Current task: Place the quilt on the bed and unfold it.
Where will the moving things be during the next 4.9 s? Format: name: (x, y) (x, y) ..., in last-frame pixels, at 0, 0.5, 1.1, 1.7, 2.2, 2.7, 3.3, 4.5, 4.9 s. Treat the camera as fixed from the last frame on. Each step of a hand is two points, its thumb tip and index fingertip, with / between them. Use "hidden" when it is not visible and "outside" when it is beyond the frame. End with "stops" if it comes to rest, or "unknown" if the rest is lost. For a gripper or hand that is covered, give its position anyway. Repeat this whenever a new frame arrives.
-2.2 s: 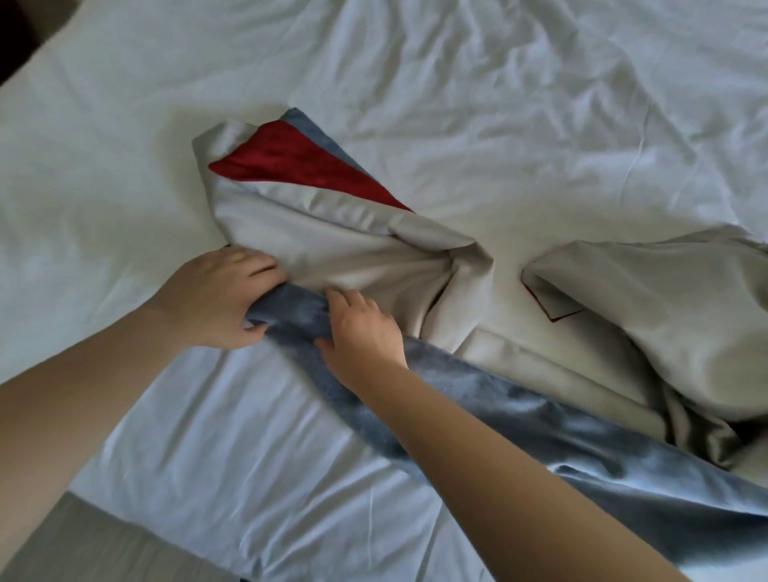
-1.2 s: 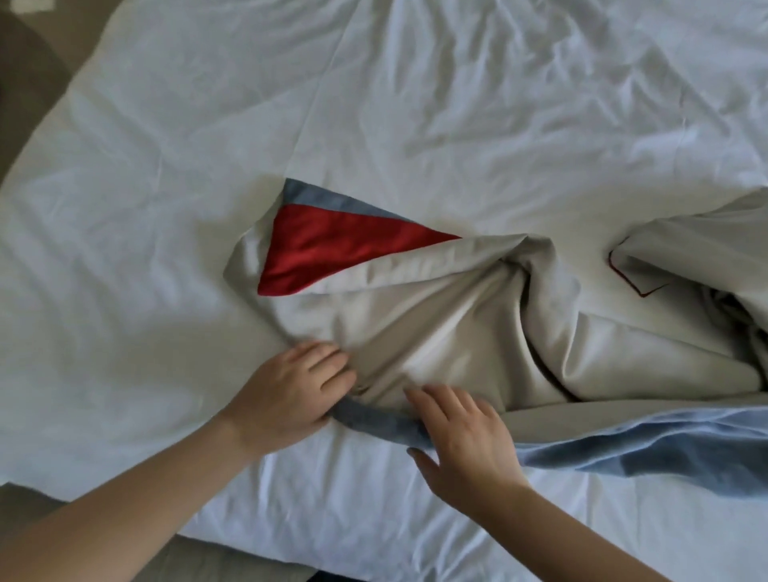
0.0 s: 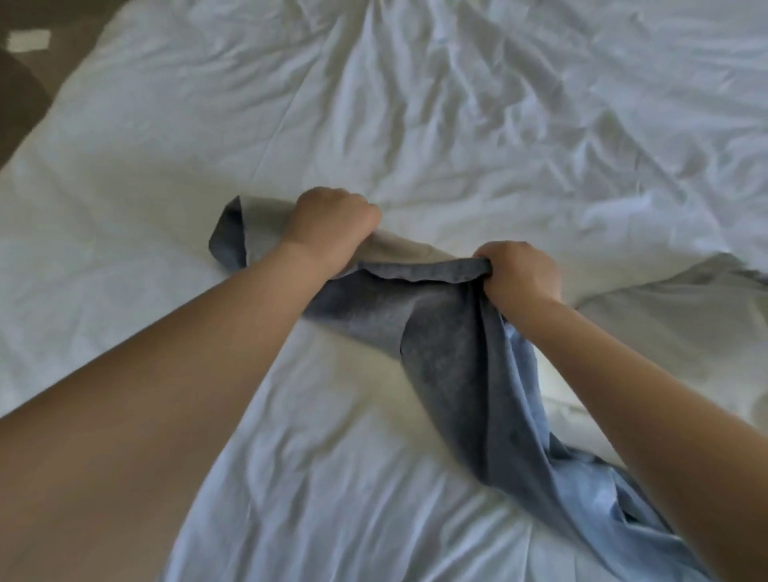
blue-grey quilt with red border and beige lining: (528, 432) (498, 441) (537, 398) (537, 400) (530, 395) (511, 423) (509, 362) (486, 393) (482, 409)
left hand: (336, 228)/(351, 220) (309, 275)/(308, 248) (228, 274)/(242, 280) (233, 231)/(246, 227) (211, 256)/(233, 257) (261, 194)/(285, 184) (280, 254)/(302, 232) outside outside
right hand: (501, 273)/(478, 271) (369, 290)/(374, 221) (314, 291)/(309, 283) (309, 270)/(316, 262) (314, 320)/(310, 309) (367, 240)/(367, 250) (351, 259)/(353, 242) (124, 447)/(138, 424) (122, 546)/(98, 541)

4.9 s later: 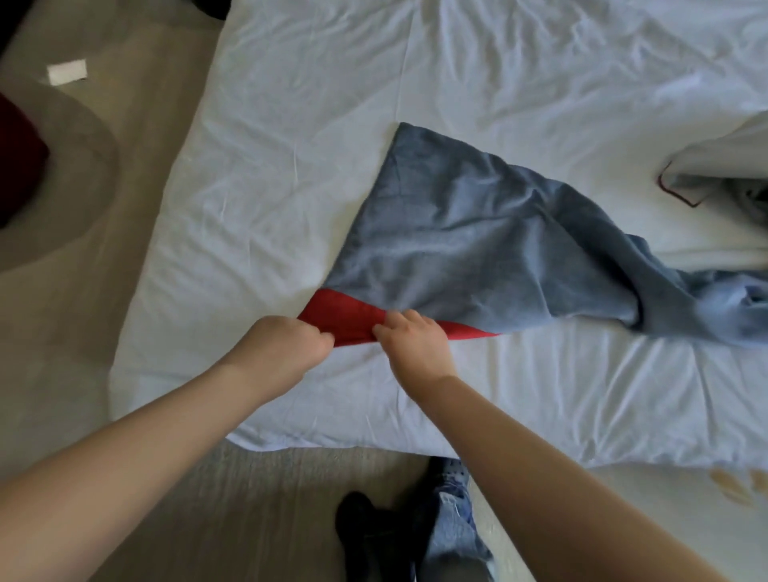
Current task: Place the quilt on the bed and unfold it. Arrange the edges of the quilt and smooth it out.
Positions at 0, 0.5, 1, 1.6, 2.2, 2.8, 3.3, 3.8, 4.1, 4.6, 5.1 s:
blue-grey quilt with red border and beige lining: (606, 264) (598, 267) (598, 267) (517, 312) (368, 239) (412, 213) (525, 205) (510, 221) (503, 241) (502, 247) (534, 265)
left hand: (268, 363)/(299, 358) (378, 294)/(366, 288) (394, 217)/(386, 212) (360, 227)/(368, 211) (202, 175)/(208, 170) (233, 133)/(220, 126) (343, 245)/(330, 239) (314, 340)/(334, 328) (250, 338)/(270, 333) (276, 372)/(279, 355) (381, 384)/(392, 389)
right hand: (403, 370)/(392, 361) (413, 307)/(413, 279) (450, 213)/(445, 186) (392, 165)/(383, 159) (217, 113)/(226, 114) (281, 91)/(283, 76) (383, 227)/(386, 208) (411, 288)/(408, 283) (370, 362)/(364, 343) (369, 382)/(373, 368) (485, 382)/(475, 384)

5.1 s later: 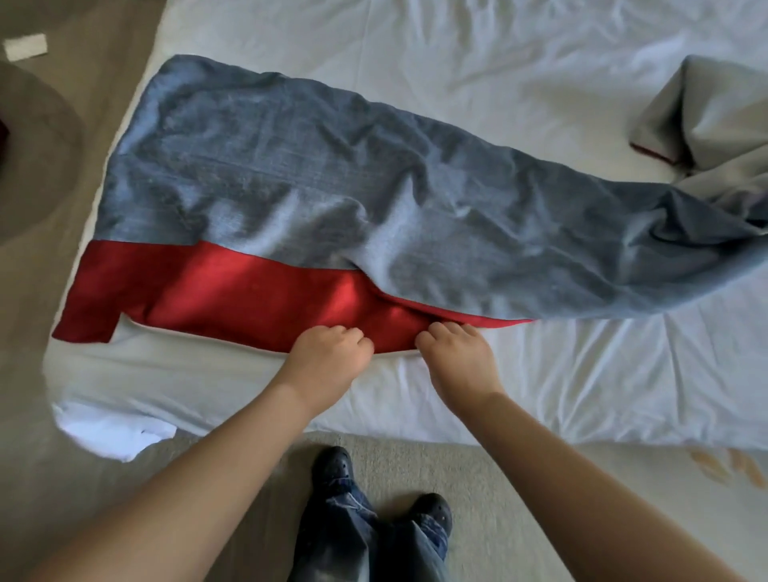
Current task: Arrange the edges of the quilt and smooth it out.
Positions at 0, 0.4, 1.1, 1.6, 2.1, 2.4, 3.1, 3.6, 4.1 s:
blue-grey quilt with red border and beige lining: (492, 234) (526, 252) (561, 249) (597, 226) (591, 265) (551, 233) (569, 176) (554, 175) (611, 159)
left hand: (333, 364)/(344, 369) (304, 421)/(325, 413) (495, 374)/(472, 352) (598, 204)/(547, 190) (638, 202)/(615, 190) (646, 207)/(648, 197) (518, 88)/(515, 90) (509, 107)/(502, 96) (645, 52)/(646, 28)
right hand: (444, 360)/(433, 363) (447, 445)/(428, 434) (527, 376)/(534, 357) (618, 233)/(633, 220) (669, 217)/(679, 207) (705, 229)/(680, 200) (593, 59)/(578, 70) (597, 83)/(599, 77) (724, 50)/(710, 26)

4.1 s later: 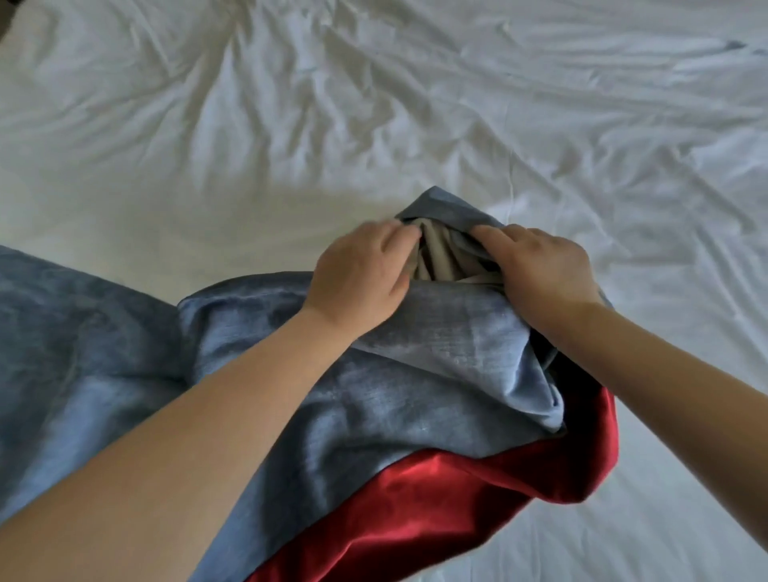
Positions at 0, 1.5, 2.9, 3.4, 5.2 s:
blue-grey quilt with red border and beige lining: (336, 414) (516, 396) (378, 454) (484, 476) (756, 465)
left hand: (399, 271)/(401, 241) (645, 387)/(629, 339) outside outside outside
right hand: (507, 267)/(489, 238) (686, 397)/(660, 366) outside outside outside

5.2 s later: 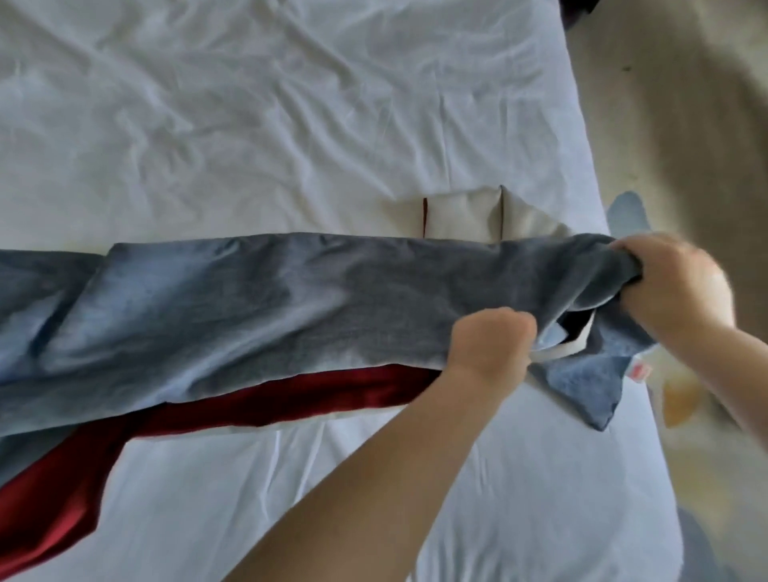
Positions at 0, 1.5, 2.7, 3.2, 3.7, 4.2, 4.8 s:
blue-grey quilt with red border and beige lining: (228, 330) (13, 385) (97, 410) (187, 462) (217, 436) (127, 336) (40, 368)
left hand: (516, 348)/(513, 337) outside outside (519, 424)/(536, 386) (470, 378)/(490, 382) (296, 265)/(295, 263) (181, 257)/(189, 237)
right hand: (624, 276)/(602, 260) (330, 559)/(321, 557) outside (578, 480)/(587, 420) (621, 406)/(614, 405) (417, 229)/(411, 231) (334, 245)/(315, 238)

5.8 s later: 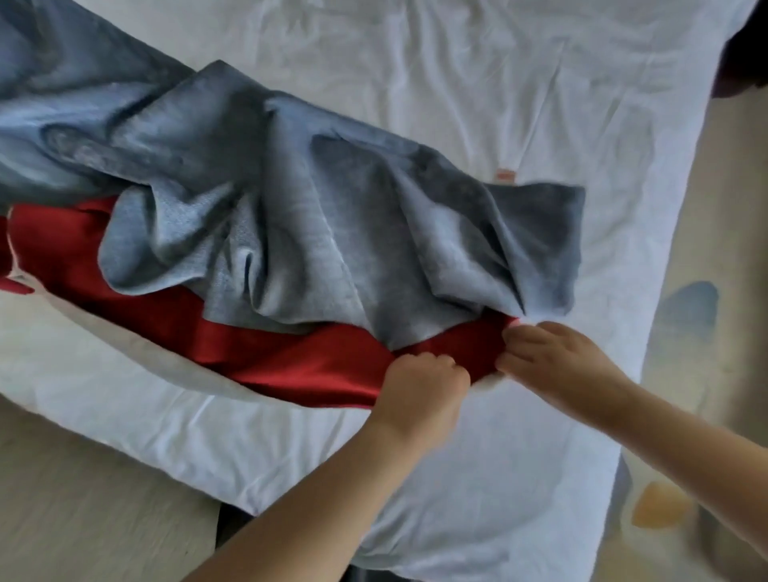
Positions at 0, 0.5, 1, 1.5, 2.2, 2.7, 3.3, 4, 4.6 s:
blue-grey quilt with red border and beige lining: (180, 204) (231, 237) (332, 292) (378, 291) (425, 319) (428, 264) (394, 312) (431, 335) (394, 324)
left hand: (435, 428)/(439, 410) (440, 515)/(455, 504) (546, 499)/(509, 483) (546, 338)/(584, 322) (525, 197)/(532, 206) (585, 260)/(600, 245) (550, 470)/(576, 463) outside outside
right hand: (509, 350)/(512, 367) (539, 450)/(529, 459) (622, 540)/(601, 516) (631, 417)/(622, 408) (662, 243)/(640, 239) (646, 289)/(639, 238) (618, 463)/(606, 437) outside outside

